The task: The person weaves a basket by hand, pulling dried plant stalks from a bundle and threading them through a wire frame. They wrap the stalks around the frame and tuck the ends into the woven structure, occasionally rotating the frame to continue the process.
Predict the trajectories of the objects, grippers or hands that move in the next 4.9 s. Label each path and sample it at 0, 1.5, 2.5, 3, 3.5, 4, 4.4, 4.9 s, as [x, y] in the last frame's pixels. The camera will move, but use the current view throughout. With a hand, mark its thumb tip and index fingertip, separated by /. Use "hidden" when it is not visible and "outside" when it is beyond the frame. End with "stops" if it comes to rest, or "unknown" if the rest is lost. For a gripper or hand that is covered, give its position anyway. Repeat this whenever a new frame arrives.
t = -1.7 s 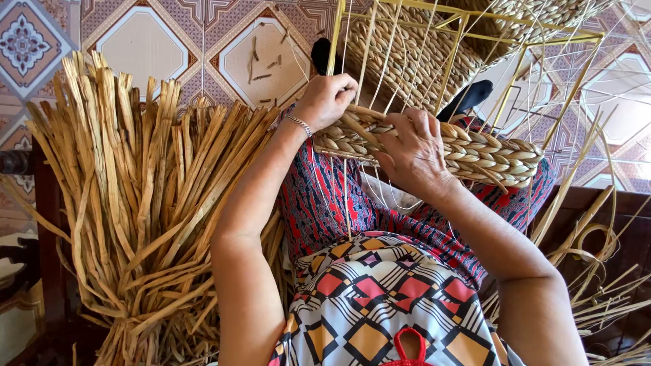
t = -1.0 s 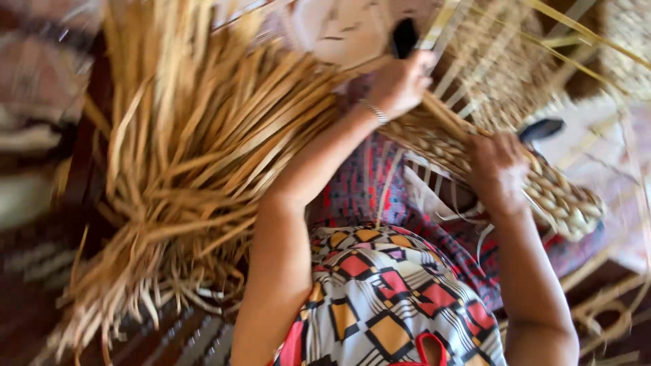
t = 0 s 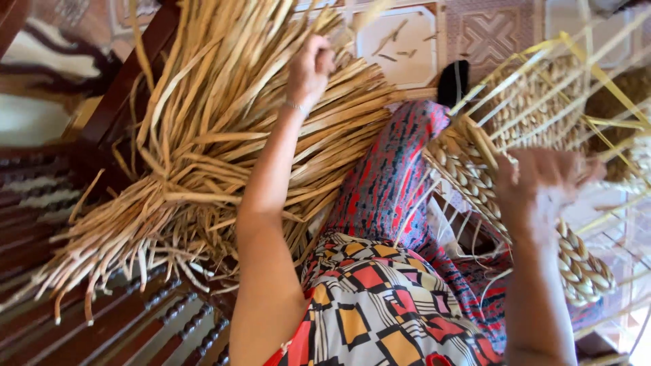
partly woven basket on yellow wire frame: [509, 178] [554, 208] [531, 202] [547, 205] [529, 203] [540, 203] [547, 211] [555, 215]
dried stalk with pale tip: [368, 17] [372, 210] [496, 218] [576, 230] [605, 205] [519, 223] [524, 233] [556, 213]
dried stalk with brown tip: [483, 144] [606, 204] [519, 181] [528, 184] [514, 178] [549, 173] [584, 216] [509, 191]
left hand: [330, 49]/[330, 50] [477, 130]/[484, 118] [484, 116]/[481, 119] [466, 134]/[492, 133] [482, 161]/[472, 142] [490, 134]/[502, 126] [476, 128]/[472, 131] [491, 117]/[512, 114]
right hand: [503, 161]/[509, 160] [490, 137]/[499, 141] [618, 234]/[640, 237] [508, 162]/[517, 168] [534, 153]/[551, 154] [566, 192]/[565, 204] [502, 149]/[520, 162] [511, 172]/[527, 173]

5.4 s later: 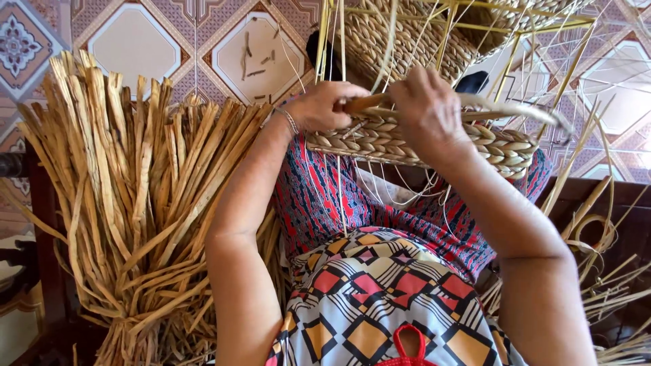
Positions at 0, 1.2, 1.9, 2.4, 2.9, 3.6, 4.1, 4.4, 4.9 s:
partly woven basket on yellow wire frame: [427, 127] [442, 125] [439, 127] [437, 130] [433, 131] [434, 132] [430, 130] [428, 126] [435, 131]
dried stalk with pale tip: [463, 100] [479, 113] [480, 134] [500, 130] [465, 127] [490, 140] [480, 144] [488, 151] [490, 110]
dried stalk with brown tip: [448, 117] [452, 131] [447, 125] [437, 114] [511, 110] [489, 102] [467, 126] [480, 118] [494, 119]
left hand: [350, 120]/[368, 103] [355, 96]/[351, 98] [386, 92]/[371, 94] [367, 104]/[381, 98] [376, 125]/[366, 114] [370, 112]/[363, 115] [380, 87]/[374, 77] [373, 87]/[377, 84] [386, 126]/[402, 105]
right hand: [405, 98]/[402, 96] [373, 101]/[396, 99] [388, 143]/[396, 119] [420, 94]/[426, 96] [419, 101]/[452, 77] [386, 106]/[419, 108] [405, 119]/[422, 125] [377, 149]/[405, 126] [413, 113]/[416, 101]

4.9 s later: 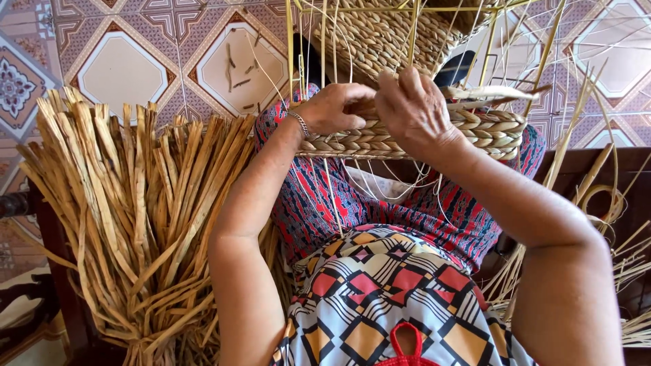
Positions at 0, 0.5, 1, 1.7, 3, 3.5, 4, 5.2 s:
partly woven basket on yellow wire frame: [412, 122] [408, 121] [404, 126] [404, 120] [399, 117] stops
dried stalk with pale tip: [463, 95] [418, 107] [435, 118] [401, 98] [479, 119] [467, 110] [474, 115] [467, 122]
dried stalk with brown tip: [468, 103] hidden hidden hidden [461, 159] [456, 149] [456, 61] [452, 123]
left hand: [364, 124]/[377, 100] [372, 111]/[373, 92] [376, 116]/[371, 114] [366, 108]/[348, 116] [363, 92]/[360, 85] [367, 90]/[372, 90] [365, 122]/[364, 107] [370, 90]/[382, 55]
right hand: [386, 108]/[388, 95] [392, 105]/[397, 112] [393, 113]/[399, 119] [415, 101]/[418, 97] [382, 106]/[392, 110] [388, 127]/[381, 111] [382, 95]/[386, 91] [398, 132]/[417, 110]

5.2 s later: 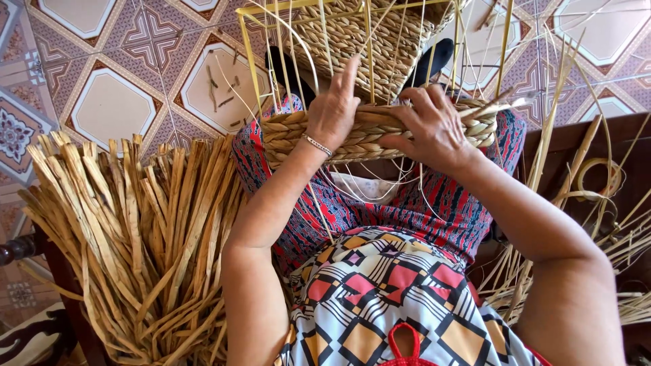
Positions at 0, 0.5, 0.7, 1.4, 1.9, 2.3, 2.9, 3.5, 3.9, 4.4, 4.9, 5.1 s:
dried stalk with pale tip: [448, 114] [413, 90] [370, 82] [352, 35] [382, 59] [375, 63] [449, 104] [447, 88] [417, 77] [422, 103] [433, 119] hidden
left hand: [353, 94]/[357, 60] [373, 117]/[376, 101] [368, 100]/[361, 80] [369, 94]/[359, 99] [371, 89]/[360, 63] [363, 87]/[355, 64] [373, 93]/[365, 63] [382, 87]/[376, 90] [385, 118]/[387, 106] [388, 103]/[384, 99] [385, 94]/[382, 87] [389, 102]/[389, 97]
right hand: [381, 135]/[395, 110] [437, 89]/[457, 85] [410, 80]/[409, 77] [376, 67]/[383, 67] [420, 104]/[421, 109] [392, 102]/[393, 87] [521, 99]/[508, 106] [432, 106]/[439, 103] [421, 77]/[429, 80] [407, 105]/[418, 105] [414, 118]/[435, 111] [424, 116]/[450, 115]

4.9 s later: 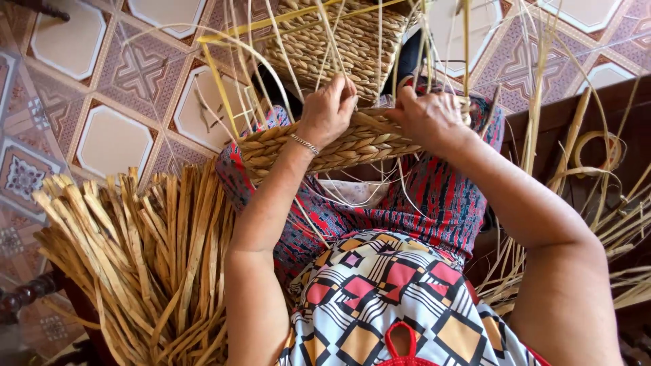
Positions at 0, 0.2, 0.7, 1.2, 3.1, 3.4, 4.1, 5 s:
partly woven basket on yellow wire frame: [351, 124] [358, 126] [366, 129] [351, 120] [359, 138] [356, 137] [348, 140] [360, 138]
dried stalk with pale tip: [407, 112] hidden hidden hidden [417, 134] [414, 138] hidden hidden
left hand: [355, 94]/[350, 88] [359, 101]/[358, 97] [366, 92]/[366, 84] [367, 84]/[367, 69] [346, 106]/[343, 98] [358, 118]/[351, 110] [347, 133]/[343, 134] [364, 116]/[374, 107]
right hand: [387, 114]/[407, 103] [397, 110]/[424, 105] [404, 108]/[429, 114] [431, 108]/[444, 117] unknown

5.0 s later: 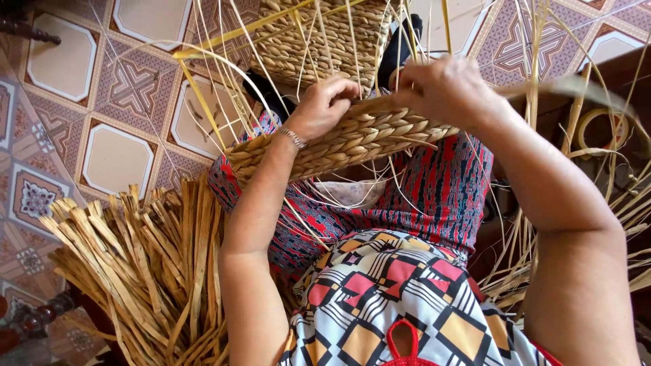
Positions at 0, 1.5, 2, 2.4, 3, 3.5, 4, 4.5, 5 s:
partly woven basket on yellow wire frame: [346, 124] [342, 126] [340, 131] [338, 131] [333, 130] [338, 127] [331, 130] stops
long dried stalk: [498, 94] [433, 149] [504, 115] [444, 49] [406, 76] [484, 73] [483, 81] [496, 74] [448, 90]
left hand: [348, 101]/[358, 91] [350, 84]/[344, 68] [361, 89]/[365, 83] [374, 123]/[375, 106] [384, 121]/[370, 112] [363, 106]/[365, 106] [362, 86]/[351, 40] [371, 106]/[390, 87] [394, 98]/[381, 101]
right hand: [392, 98]/[406, 92] [394, 112]/[399, 103] [427, 120]/[433, 114] [400, 72]/[414, 65] [412, 69]/[415, 82] [383, 103]/[407, 85] [396, 103]/[413, 82] [413, 94]/[417, 90] [411, 90]/[415, 96]

